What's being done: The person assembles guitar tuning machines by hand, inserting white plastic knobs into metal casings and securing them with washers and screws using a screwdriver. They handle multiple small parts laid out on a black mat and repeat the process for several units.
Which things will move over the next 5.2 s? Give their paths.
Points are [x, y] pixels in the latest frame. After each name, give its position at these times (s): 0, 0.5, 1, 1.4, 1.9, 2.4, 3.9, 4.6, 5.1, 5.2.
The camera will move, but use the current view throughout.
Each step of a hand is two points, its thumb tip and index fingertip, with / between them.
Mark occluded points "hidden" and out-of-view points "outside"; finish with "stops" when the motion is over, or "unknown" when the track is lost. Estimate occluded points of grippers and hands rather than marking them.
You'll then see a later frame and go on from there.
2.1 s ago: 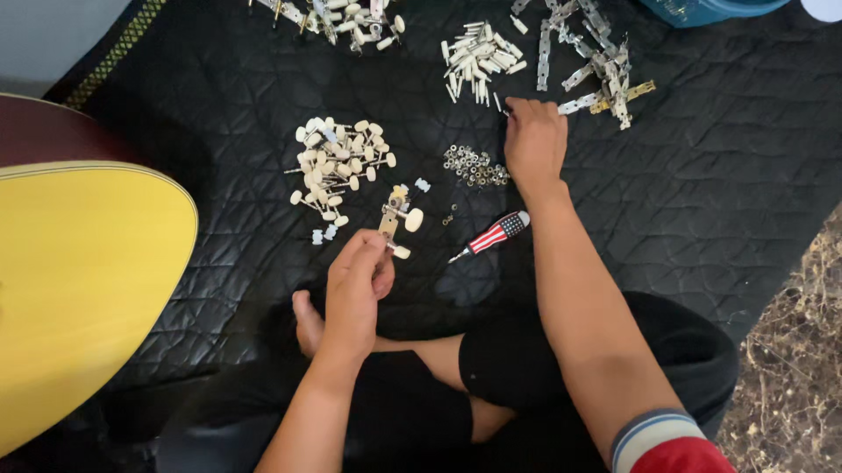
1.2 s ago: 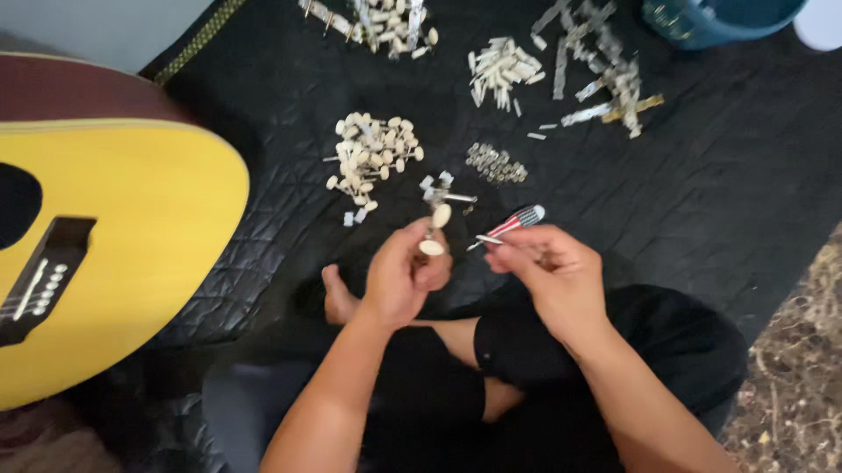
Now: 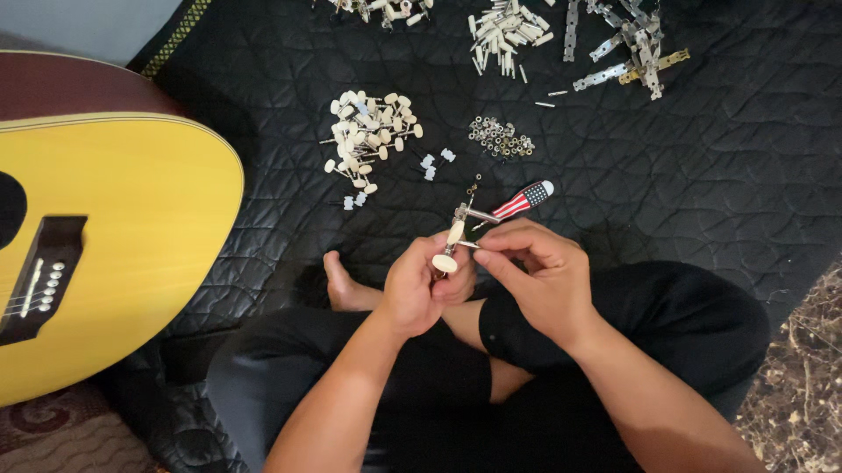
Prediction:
tuning machine plate with white knobs: [455, 233] [472, 230] [470, 226] [457, 226] [418, 200] [406, 188] [441, 207] [454, 219] [465, 218] [469, 216]
small metal tuner post: [470, 244] [471, 242] [472, 239] [473, 237] [468, 191] hidden [549, 86] stops
left hand: [446, 234]/[452, 271] [453, 231]/[472, 226] [448, 234]/[470, 229] [442, 231]/[466, 224] [410, 211]/[428, 201] [393, 200]/[417, 194] [426, 213]/[452, 196] [440, 224]/[473, 211] [444, 226]/[470, 216] [446, 225]/[468, 217]
right hand: [476, 253]/[482, 245] [479, 245]/[483, 235] [475, 241]/[486, 227] [467, 253]/[478, 226] [472, 202]/[480, 193] [541, 80]/[551, 64] [477, 223]/[476, 216] [475, 238]/[479, 225] stops

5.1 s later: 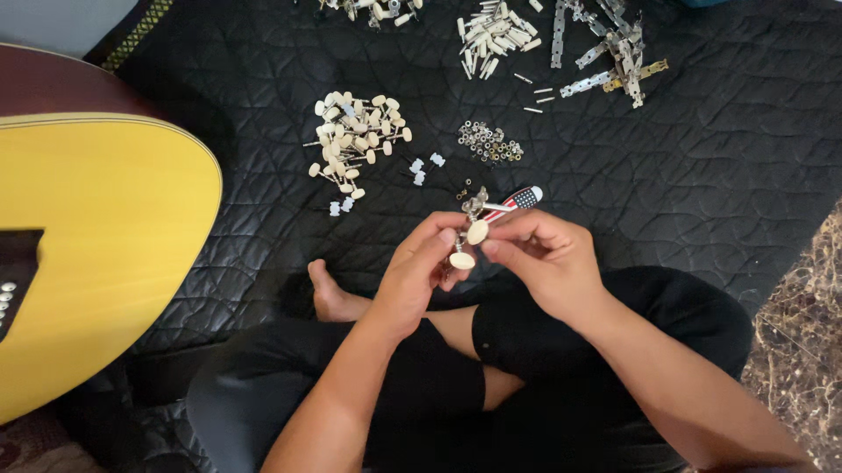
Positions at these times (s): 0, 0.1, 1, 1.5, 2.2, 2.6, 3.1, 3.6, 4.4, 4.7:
tuning machine plate with white knobs: [470, 226] [474, 224] [441, 219] [442, 217] [438, 218] stops
American flag screwdriver: [513, 205] [513, 205] [501, 210] [557, 208] stops
small metal gear ring: hidden hidden hidden hidden hidden hidden hidden [479, 164] [475, 164] [443, 203]
left hand: [449, 234]/[474, 224] [451, 234]/[473, 225] [428, 230]/[434, 231] [428, 227]/[437, 225] stops
right hand: [483, 247]/[489, 236] [482, 242]/[488, 231] [509, 212]/[512, 202] [477, 186]/[471, 177] [462, 199]/[461, 193] [464, 202]/[461, 195] [466, 192]/[468, 185] [480, 175]/[478, 156] [475, 171]/[471, 160] [445, 207]/[440, 200]

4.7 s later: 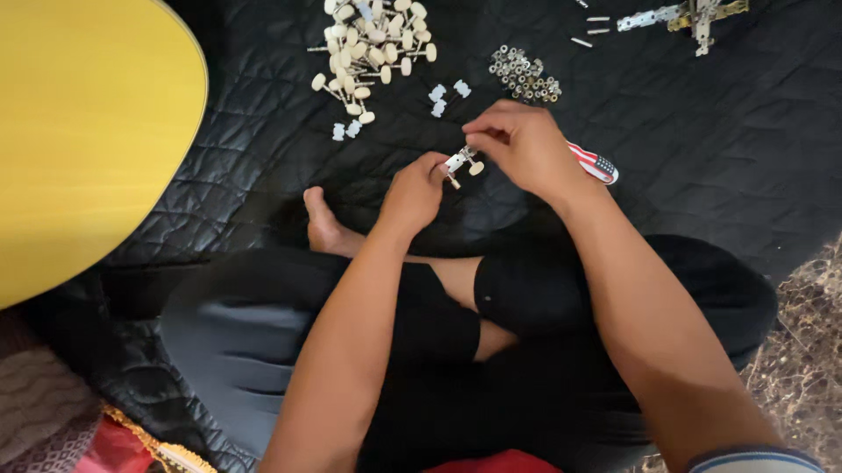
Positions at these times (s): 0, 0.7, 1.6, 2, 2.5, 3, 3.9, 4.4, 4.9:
small metal gear ring: [467, 135] hidden hidden hidden hidden [453, 166] [459, 162] [458, 162] hidden
right hand: [469, 141]/[465, 132] [456, 166]/[458, 166] [454, 169]/[456, 167] [451, 168]/[453, 166] [449, 167]/[453, 165] [463, 142]/[460, 137] [519, 109]/[522, 106] [519, 102]/[520, 101] [463, 160]/[454, 159]

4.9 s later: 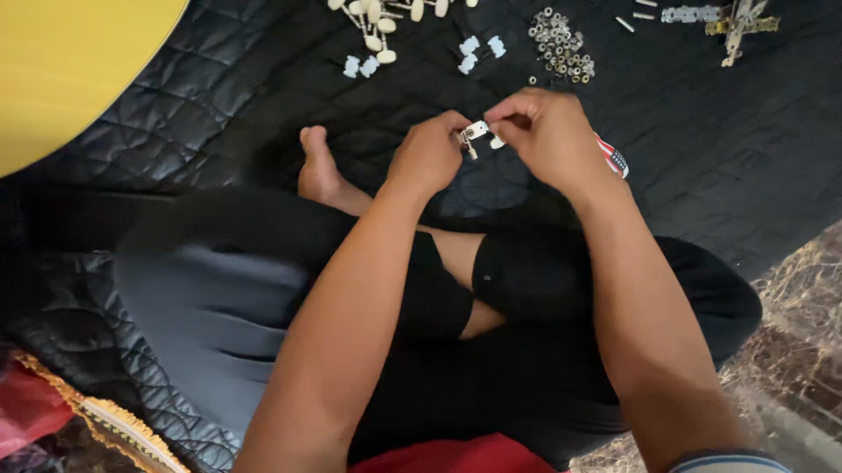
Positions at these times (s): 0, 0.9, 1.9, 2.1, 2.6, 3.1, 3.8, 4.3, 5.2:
American flag screwdriver: [610, 154] [610, 154] [610, 154] [610, 154] [610, 154] [591, 156] [550, 160] [516, 167] [513, 165]
right hand: [496, 124]/[487, 121] [485, 129]/[487, 144] [482, 129]/[478, 135] [479, 129]/[476, 130] [477, 133]/[478, 132] [493, 116]/[494, 115] [553, 187]/[567, 148] [518, 184]/[520, 159] [516, 181]/[519, 157]

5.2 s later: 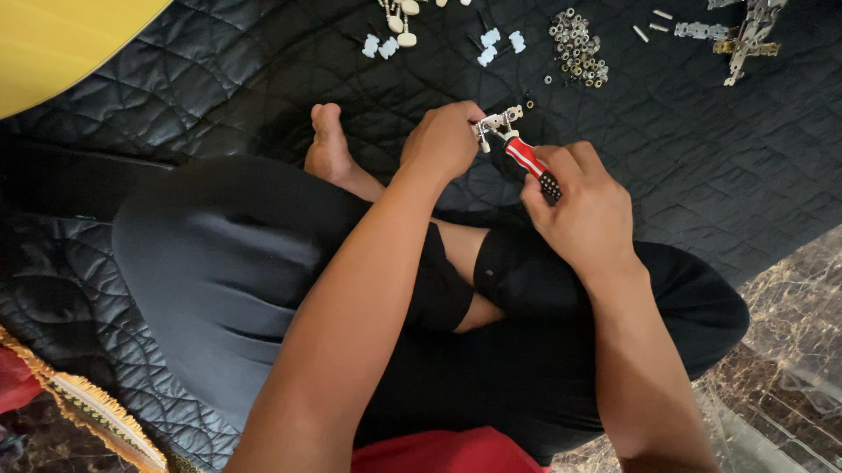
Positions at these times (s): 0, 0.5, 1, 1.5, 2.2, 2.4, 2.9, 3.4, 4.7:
American flag screwdriver: [529, 160] [528, 159] [529, 156] [528, 149] [522, 125] [518, 123] [514, 124] [526, 126] [524, 124]
right hand: [530, 177]/[535, 153] [530, 175]/[533, 151] [533, 177]/[532, 148] [529, 168]/[526, 142] [528, 141]/[531, 110] [525, 112]/[543, 96] [523, 119]/[536, 109] [529, 133]/[535, 96] [538, 139]/[542, 98]

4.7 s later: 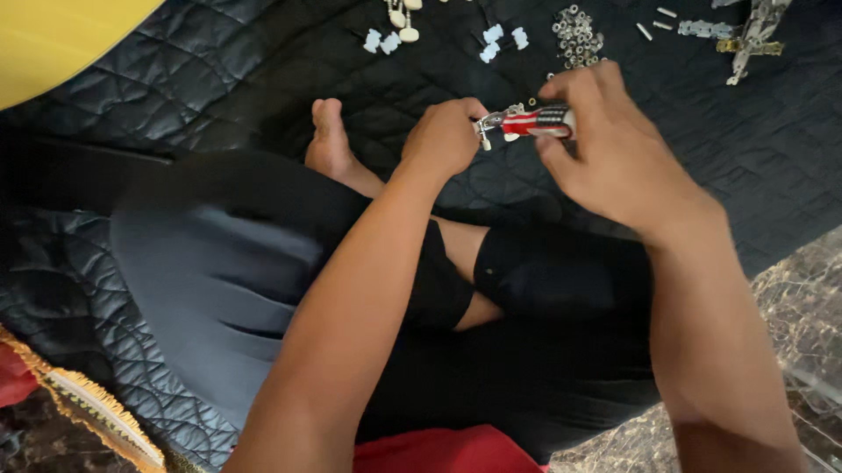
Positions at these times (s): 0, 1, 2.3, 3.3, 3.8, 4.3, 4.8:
right hand: [543, 138]/[548, 96] [533, 132]/[533, 96] [546, 132]/[543, 91] [548, 141]/[545, 98] [538, 107]/[557, 109] [537, 137]/[539, 108] [538, 114]/[559, 117]

